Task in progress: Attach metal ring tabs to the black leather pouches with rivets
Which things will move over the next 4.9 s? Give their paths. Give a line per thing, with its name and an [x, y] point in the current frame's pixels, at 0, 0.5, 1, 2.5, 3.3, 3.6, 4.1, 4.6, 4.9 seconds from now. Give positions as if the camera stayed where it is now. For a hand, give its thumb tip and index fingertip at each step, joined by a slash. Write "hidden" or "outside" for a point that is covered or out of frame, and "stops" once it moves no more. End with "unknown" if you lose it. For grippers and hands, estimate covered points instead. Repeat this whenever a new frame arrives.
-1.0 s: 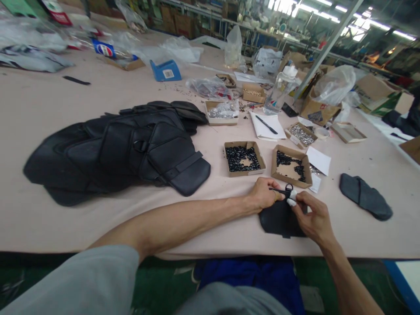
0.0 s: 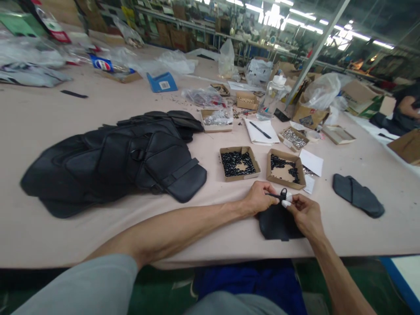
black leather pouch with ring tab: [280, 220] [310, 206] [288, 218] [293, 224] [285, 225] [284, 221] [276, 217] [288, 208] [295, 202]
left hand: [281, 202]/[277, 196] [296, 199]/[309, 200] [288, 225]/[295, 212] [297, 229]/[294, 215] [291, 238]/[285, 221] [289, 238]/[284, 226] [286, 233]/[291, 221] [285, 216]/[305, 208] [287, 211]/[304, 204]
right hand: [285, 202]/[289, 201] [290, 220]/[300, 194] [303, 208]/[300, 202] [297, 207]/[300, 208] [294, 215]/[290, 215] [291, 216]/[292, 218] [228, 156]/[234, 153] [233, 153]/[236, 154] [250, 150]/[251, 149]

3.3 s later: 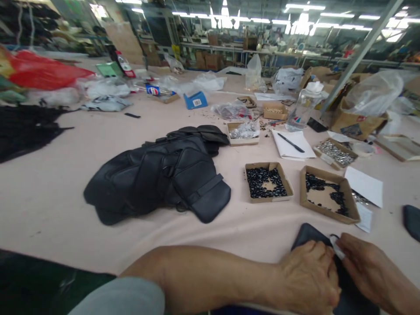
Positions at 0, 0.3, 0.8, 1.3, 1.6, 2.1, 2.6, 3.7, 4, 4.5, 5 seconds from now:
black leather pouch with ring tab: [331, 271] [330, 266] [319, 259] [337, 251] [349, 245] [351, 277] [342, 273] [342, 271] stops
left hand: [345, 299]/[333, 267] [341, 297]/[330, 274] [336, 288]/[343, 271] [334, 264]/[369, 260] [336, 256]/[365, 252] [348, 287]/[347, 259] [349, 288]/[340, 258] [346, 284]/[339, 256] stops
right hand: [344, 259]/[337, 257] [340, 259]/[342, 263] [258, 175]/[263, 171] [262, 170]/[265, 170] [283, 168]/[283, 166] [357, 249]/[352, 246] [352, 254]/[351, 255] [359, 254]/[356, 254] [351, 252]/[356, 253] [343, 250]/[353, 252] [347, 251]/[355, 251]

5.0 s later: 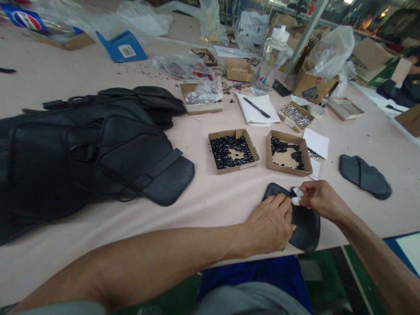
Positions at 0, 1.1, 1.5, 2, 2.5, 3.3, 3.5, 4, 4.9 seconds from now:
black leather pouch with ring tab: [296, 217] [294, 220] [296, 219] [296, 226] [294, 225] [295, 219] [294, 218] [295, 215] [300, 227]
right hand: [298, 202]/[304, 200] [298, 203]/[297, 200] [302, 199]/[307, 198] [299, 202]/[299, 200] [300, 204]/[301, 201] [304, 200]/[308, 200] [302, 202]/[305, 201] [301, 203]/[301, 201] [308, 210]/[308, 205]

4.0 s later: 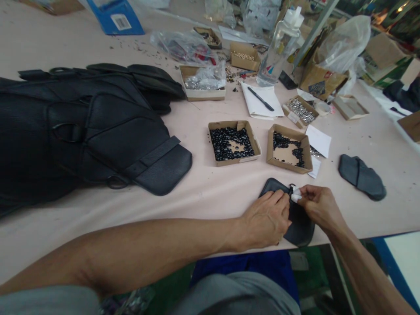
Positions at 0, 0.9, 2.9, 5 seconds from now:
black leather pouch with ring tab: [293, 213] [295, 221] [413, 201] [413, 201]
black leather pouch with ring tab: [140, 149] [140, 149] [302, 230] [287, 199]
left hand: [294, 223]/[290, 206] [293, 228]/[291, 209] [295, 183]/[303, 202] [297, 192]/[289, 186]
right hand: [297, 200]/[297, 198] [303, 207]/[304, 203] [326, 228]/[314, 211] unknown

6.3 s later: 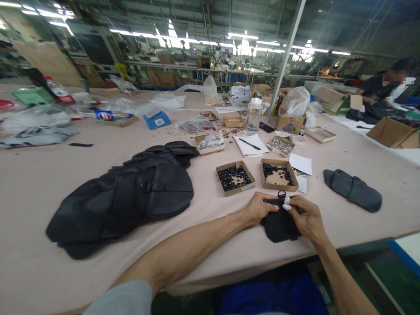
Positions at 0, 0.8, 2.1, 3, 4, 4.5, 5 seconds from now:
black leather pouch with ring tab: [281, 221] [284, 223] [284, 228] [304, 230] [295, 230] [294, 228] [292, 233]
left hand: [283, 210]/[283, 200] [281, 212]/[285, 205] [281, 216]/[285, 205] [296, 233]/[296, 219] [286, 228]/[288, 219] [287, 230]/[288, 219] [286, 234]/[286, 222]
right hand: [288, 206]/[289, 208] [287, 207]/[290, 206] [285, 209]/[291, 210] [315, 225]/[308, 213] [294, 211]/[295, 213] [294, 210]/[293, 211] [293, 214]/[288, 218]

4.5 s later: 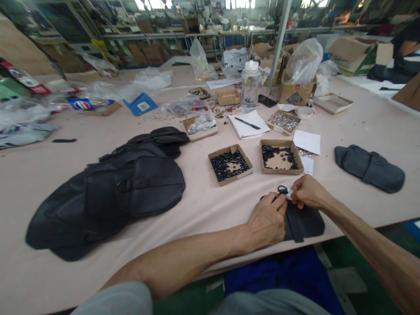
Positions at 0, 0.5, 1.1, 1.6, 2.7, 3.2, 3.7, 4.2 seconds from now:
black leather pouch with ring tab: [294, 218] [291, 224] [296, 228] [297, 232] [289, 223] [290, 221] [294, 221] [294, 220]
left hand: [285, 221]/[288, 208] [285, 226]/[285, 213] [288, 233]/[284, 218] [286, 231]/[283, 222] [283, 230]/[282, 225] [284, 226]/[287, 209] stops
right hand: [294, 198]/[293, 198] [292, 204]/[287, 207] [291, 207]/[290, 209] [293, 209]/[289, 210] unknown

